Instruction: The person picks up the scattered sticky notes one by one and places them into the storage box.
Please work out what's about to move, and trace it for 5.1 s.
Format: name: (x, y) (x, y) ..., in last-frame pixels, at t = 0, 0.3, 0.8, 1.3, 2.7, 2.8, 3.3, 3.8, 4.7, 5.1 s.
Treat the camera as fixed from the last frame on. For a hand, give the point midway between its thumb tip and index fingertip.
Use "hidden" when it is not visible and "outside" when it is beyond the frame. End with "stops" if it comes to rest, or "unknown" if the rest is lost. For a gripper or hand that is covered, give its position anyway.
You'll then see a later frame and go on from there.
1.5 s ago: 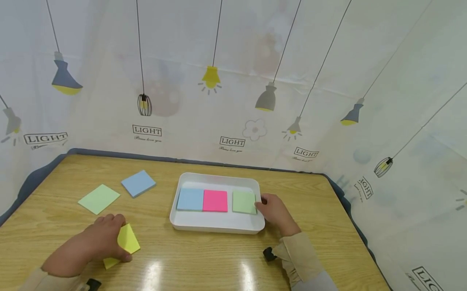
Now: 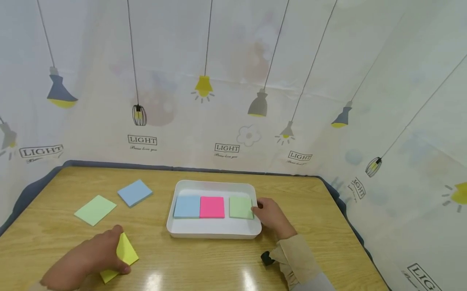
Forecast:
yellow sticky note pad: (117, 257) (119, 258) (122, 256) (148, 231) (213, 203) (215, 203) (226, 201) (234, 204) (241, 207) (242, 207)
left hand: (133, 246) (136, 244) (136, 240) (150, 220) (206, 195) (208, 195) (219, 194) (227, 197) (232, 201) (231, 201)

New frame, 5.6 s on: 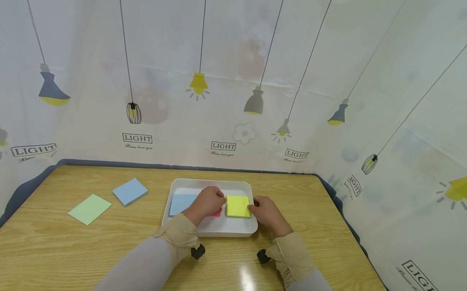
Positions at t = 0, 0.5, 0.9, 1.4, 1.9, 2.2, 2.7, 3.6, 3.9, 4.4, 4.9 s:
blue sticky note pad: (130, 192) (130, 192) (130, 192) (130, 192) (130, 192) (130, 192) (130, 192) (134, 196) (135, 197) (137, 196) (147, 182)
left hand: (226, 197) (214, 191) (198, 181) (178, 175) (155, 176) (144, 178) (140, 183) (142, 190) (143, 189) (143, 182) (151, 169)

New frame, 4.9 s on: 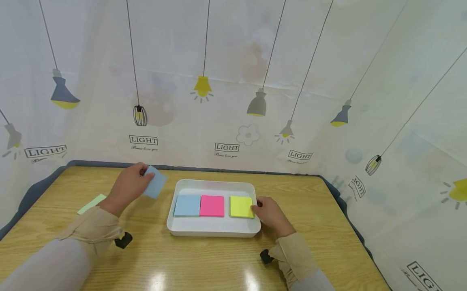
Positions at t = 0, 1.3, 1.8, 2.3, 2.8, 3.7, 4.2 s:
blue sticky note pad: (153, 182) (210, 193) (212, 199) (212, 202) stops
left hand: (157, 170) (204, 184) (207, 191) (205, 195) (204, 196) (194, 187) (169, 181)

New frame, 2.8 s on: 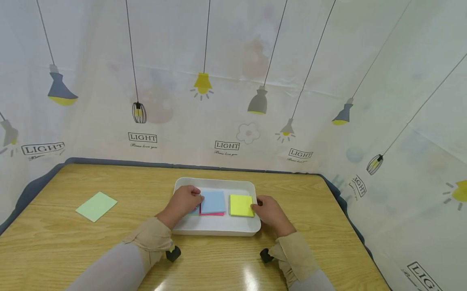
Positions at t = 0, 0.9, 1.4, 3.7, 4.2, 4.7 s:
light green sticky note pad: (96, 206) (96, 206) (96, 206) (100, 208) (114, 204) (142, 185)
left hand: (204, 195) (194, 185) (169, 179) (107, 201) (120, 193) (142, 176)

